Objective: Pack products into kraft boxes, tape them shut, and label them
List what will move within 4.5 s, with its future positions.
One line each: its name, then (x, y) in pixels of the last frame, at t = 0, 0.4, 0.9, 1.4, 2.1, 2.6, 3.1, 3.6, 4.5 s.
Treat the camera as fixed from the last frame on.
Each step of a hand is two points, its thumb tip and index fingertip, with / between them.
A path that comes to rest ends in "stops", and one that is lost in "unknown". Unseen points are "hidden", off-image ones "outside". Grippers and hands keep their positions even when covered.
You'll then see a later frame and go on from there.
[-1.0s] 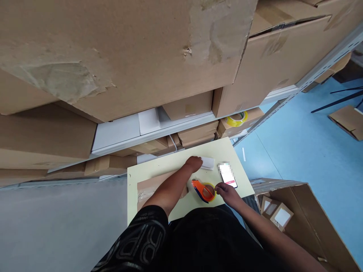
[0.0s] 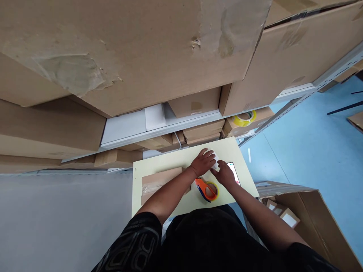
white shipping label: (215, 162) (221, 162) (222, 165) (229, 175) (197, 176) (173, 184) (164, 190) (165, 197) (164, 200)
left hand: (211, 162)/(216, 164) (215, 164)/(216, 158) (213, 166)/(218, 159) (213, 168)/(218, 160) (176, 171)/(183, 178) (149, 197)/(156, 195) (128, 211)/(137, 204) (121, 220)/(131, 216) (118, 223)/(128, 222)
right hand: (213, 168)/(216, 163) (223, 164)/(225, 169) (227, 166)/(227, 174) (237, 179)/(237, 187) (211, 184)/(203, 176) (184, 187)/(180, 187) (163, 203)/(170, 198) (163, 210)/(171, 202) (162, 210)/(169, 203)

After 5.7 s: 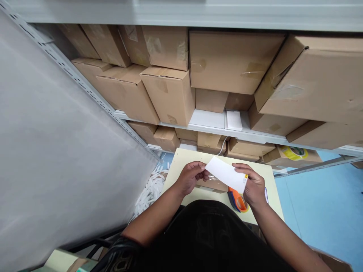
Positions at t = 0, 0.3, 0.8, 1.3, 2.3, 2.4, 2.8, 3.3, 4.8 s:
white shipping label: (226, 175) (225, 174) (217, 175) (219, 188) (221, 191) (221, 191) (220, 190) (221, 189) (206, 179)
left hand: (206, 167)/(206, 171) (206, 165)/(206, 170) (211, 171)/(210, 176) (212, 180)/(213, 184) (214, 183)/(214, 187) (213, 182)/(214, 186) (214, 183)/(214, 185) (214, 182)/(213, 186) (207, 179)/(206, 181)
right hand: (236, 175)/(237, 172) (234, 175)/(235, 172) (224, 175)/(220, 162) (213, 177)/(212, 167) (214, 182)/(213, 169) (214, 182)/(213, 169) (213, 181)/(213, 168) (213, 180)/(214, 168) (210, 178)/(210, 182)

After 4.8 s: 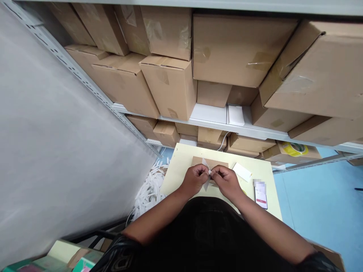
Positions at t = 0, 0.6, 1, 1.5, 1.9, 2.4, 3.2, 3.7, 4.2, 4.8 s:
white shipping label: (207, 174) (204, 167) (209, 159) (201, 163) (200, 167) (201, 172) (210, 173) (206, 171) (209, 171) (210, 155)
taped kraft box: (211, 167) (211, 167) (211, 167) (211, 167) (211, 167) (211, 167) (211, 167) (211, 167) (208, 171) (213, 159)
label backing paper: (205, 175) (183, 174) (148, 190) hidden hidden hidden hidden hidden hidden hidden
left hand: (208, 173)/(207, 176) (174, 181)/(174, 183) (146, 190)/(145, 194) (136, 184)/(134, 186) (156, 167)/(157, 166) (178, 159)/(180, 164) (199, 165)/(197, 168) (198, 167)/(197, 169) (194, 167)/(193, 166) (198, 156)/(197, 152)
right hand: (211, 172)/(211, 176) (210, 162)/(210, 166) (198, 158)/(200, 162) (190, 167)/(194, 170) (196, 170)/(199, 173) (205, 172)/(206, 173) (220, 167)/(220, 167) (217, 168)/(214, 164) (226, 172)/(224, 173) (240, 163)/(234, 160)

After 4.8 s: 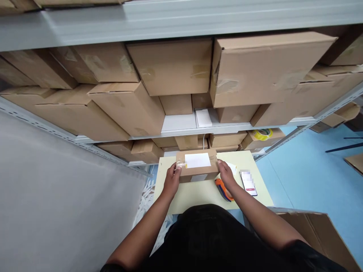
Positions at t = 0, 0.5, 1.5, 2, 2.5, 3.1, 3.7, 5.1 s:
white shipping label: (197, 160) (233, 150) (335, 237) (295, 241) (295, 241) hidden hidden hidden
taped kraft box: (197, 165) (235, 154) (341, 246) (298, 243) (298, 243) hidden hidden hidden
left hand: (179, 167)/(178, 162) (221, 153)/(220, 147) outside outside/(358, 227) (288, 208)/(281, 208) (182, 222)/(186, 219) outside outside
right hand: (219, 161)/(215, 160) (278, 161)/(264, 157) outside unknown

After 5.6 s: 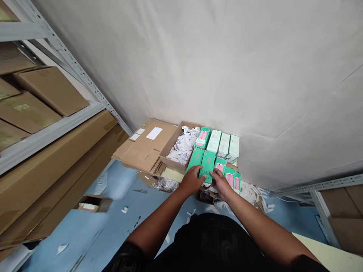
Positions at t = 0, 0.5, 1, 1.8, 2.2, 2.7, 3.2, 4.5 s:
green product box: (207, 166) (216, 163) (246, 180) outside outside outside outside outside
right hand: (210, 171)/(211, 169) (220, 169)/(222, 165) (254, 184)/(250, 182) outside outside outside outside outside

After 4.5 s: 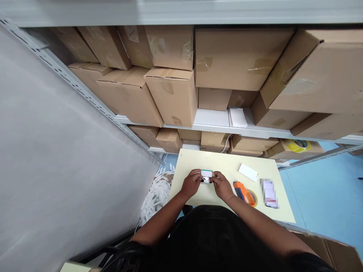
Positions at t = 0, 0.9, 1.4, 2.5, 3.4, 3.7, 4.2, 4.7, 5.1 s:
pink bottle: hidden (206, 176) (208, 175) (207, 162) (235, 187) (230, 187) (212, 196) (208, 202) (213, 205)
left hand: (199, 179)/(203, 179) (199, 177)/(200, 175) (210, 182)/(209, 174) (197, 146)/(198, 148) (237, 185)/(236, 175) (229, 196)/(224, 182) (207, 204)/(212, 193) (207, 221)/(208, 195) (208, 219)/(210, 200)
right hand: (215, 182)/(208, 181) (207, 187)/(208, 167) (205, 185)/(206, 168) (212, 174)/(208, 161) (241, 172)/(228, 170) (233, 178)/(230, 171) (214, 187)/(215, 178) (208, 195)/(211, 180) (216, 194)/(215, 183)

